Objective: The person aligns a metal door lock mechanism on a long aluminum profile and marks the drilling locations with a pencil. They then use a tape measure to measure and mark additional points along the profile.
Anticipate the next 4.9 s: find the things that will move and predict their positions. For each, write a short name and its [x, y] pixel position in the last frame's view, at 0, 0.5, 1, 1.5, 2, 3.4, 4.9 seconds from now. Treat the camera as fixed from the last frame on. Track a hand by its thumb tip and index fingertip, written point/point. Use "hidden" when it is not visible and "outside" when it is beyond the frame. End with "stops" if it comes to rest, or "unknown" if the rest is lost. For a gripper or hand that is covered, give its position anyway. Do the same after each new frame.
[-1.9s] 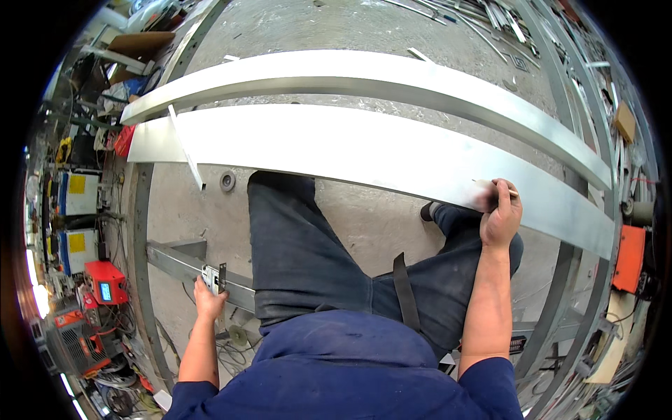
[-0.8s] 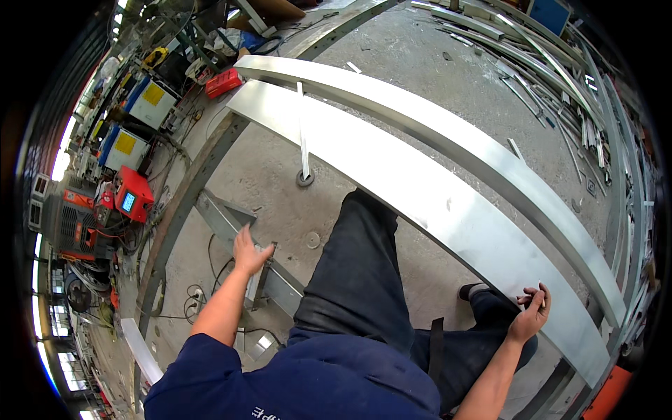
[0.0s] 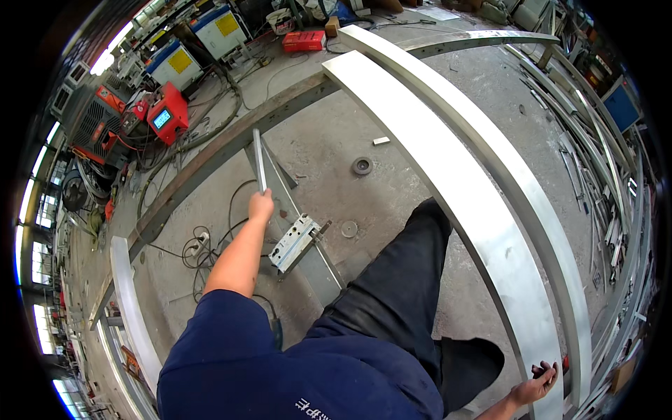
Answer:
wide flat aluminum profile: [462, 194] [462, 194] [494, 252] [500, 262] [483, 275] [500, 296] [469, 278]
black keypad lock handle plate: hidden hidden hidden outside outside outside [515, 306]
wooden pencil: [546, 371] [544, 363] [541, 356] [547, 356] [559, 359] hidden [540, 373]
thin aluminum strip: [259, 163] [276, 188] [283, 176] stops
left hand: [276, 187]/[274, 195] [287, 201]/[277, 210] [329, 178]/[315, 155] [444, 197]/[468, 189] [463, 187]/[464, 163] [460, 186]/[458, 169] [495, 285]/[512, 271]
right hand: [555, 374]/[557, 365] [525, 361]/[545, 356] [515, 357]/[540, 348] [528, 365]/[543, 352] [539, 358]/[553, 355] outside [535, 357]/[540, 356]

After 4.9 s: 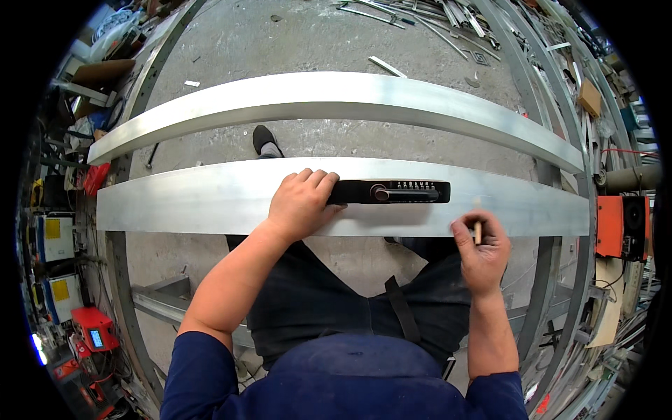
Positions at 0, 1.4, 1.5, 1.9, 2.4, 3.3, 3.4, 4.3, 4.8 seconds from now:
black keypad lock handle plate: [383, 192] [369, 198] [370, 199] [370, 197] [369, 196] [348, 221] [340, 223] [319, 238] [349, 233]
wooden pencil: [478, 231] [462, 190] [464, 191] [466, 191] [463, 188] [450, 190] [449, 189] [460, 184] [485, 180]
left hand: [336, 207]/[333, 178] [303, 210]/[302, 182] [302, 212]/[303, 183] [303, 213]/[305, 182] [304, 209]/[305, 179] [288, 208]/[286, 184] [290, 208]/[283, 183] [290, 209]/[282, 185] [292, 212]/[292, 185]
right hand: [452, 224]/[457, 216] [443, 213]/[450, 188] [444, 213]/[452, 189] [447, 213]/[455, 190] [444, 211]/[454, 185] [437, 214]/[441, 183] [437, 213]/[440, 183] [439, 208]/[449, 177] [473, 183]/[476, 169]

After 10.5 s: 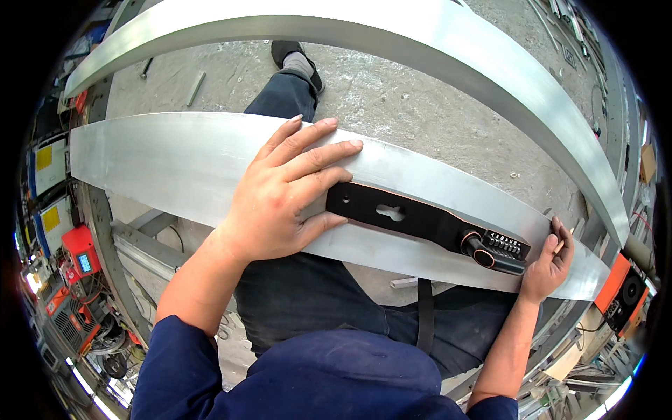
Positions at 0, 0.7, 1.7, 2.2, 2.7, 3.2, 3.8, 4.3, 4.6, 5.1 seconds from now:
black keypad lock handle plate: [435, 225] [436, 223] [424, 212] [418, 213] stops
wooden pencil: [563, 241] [562, 241] [379, 230] [377, 225] [372, 217] [384, 221] [378, 225] [371, 221] [368, 221] [375, 225]
right hand: [554, 236]/[559, 224] [553, 236]/[559, 223] [364, 232]/[366, 215] [362, 225]/[362, 209] [357, 220]/[357, 203] [369, 223]/[369, 208] [367, 226]/[365, 208] [357, 223]/[355, 206] [359, 220]/[352, 204] [362, 222]/[361, 208]

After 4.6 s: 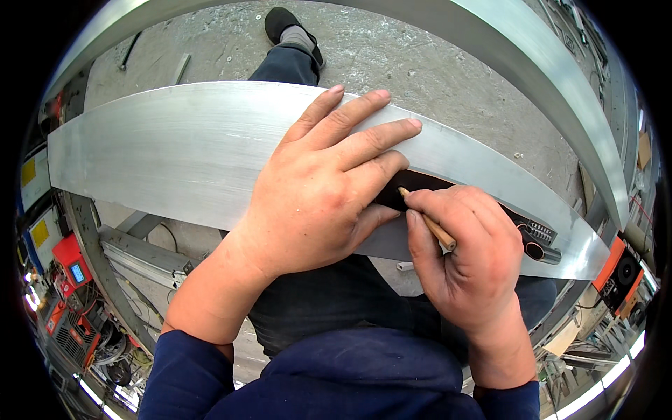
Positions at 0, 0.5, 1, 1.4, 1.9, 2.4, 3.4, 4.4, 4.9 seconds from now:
wooden pencil: [427, 217] [437, 222] [444, 222] [422, 222] [419, 220] [468, 231] [424, 219] [494, 246] [515, 252]
right hand: [413, 215]/[411, 197] [418, 218]/[423, 202] [426, 222]/[435, 203] [410, 222]/[413, 203] [410, 217]/[408, 200] [455, 230]/[456, 210] [412, 216]/[410, 199] [477, 246]/[481, 225] [508, 265]/[511, 234]

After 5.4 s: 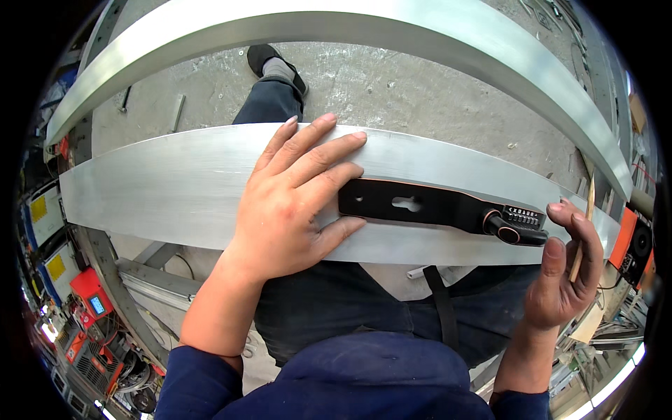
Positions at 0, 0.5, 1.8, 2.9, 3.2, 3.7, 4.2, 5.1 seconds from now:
black keypad lock handle plate: [449, 208] [445, 201] [452, 203] [427, 248] [420, 246] [411, 247] stops
wooden pencil: [583, 229] [595, 220] [546, 214] [525, 332] [414, 197] [401, 202] stops
left hand: [348, 219]/[353, 172] [340, 212]/[347, 168] [362, 212]/[362, 171] [342, 255]/[340, 218] stops
right hand: [554, 241]/[574, 212] [577, 218]/[591, 205] [522, 234]/[531, 211] [541, 383]/[522, 315] [394, 190]/[386, 177] [380, 196]/[381, 193] [376, 198]/[379, 194] [376, 200]/[379, 195]

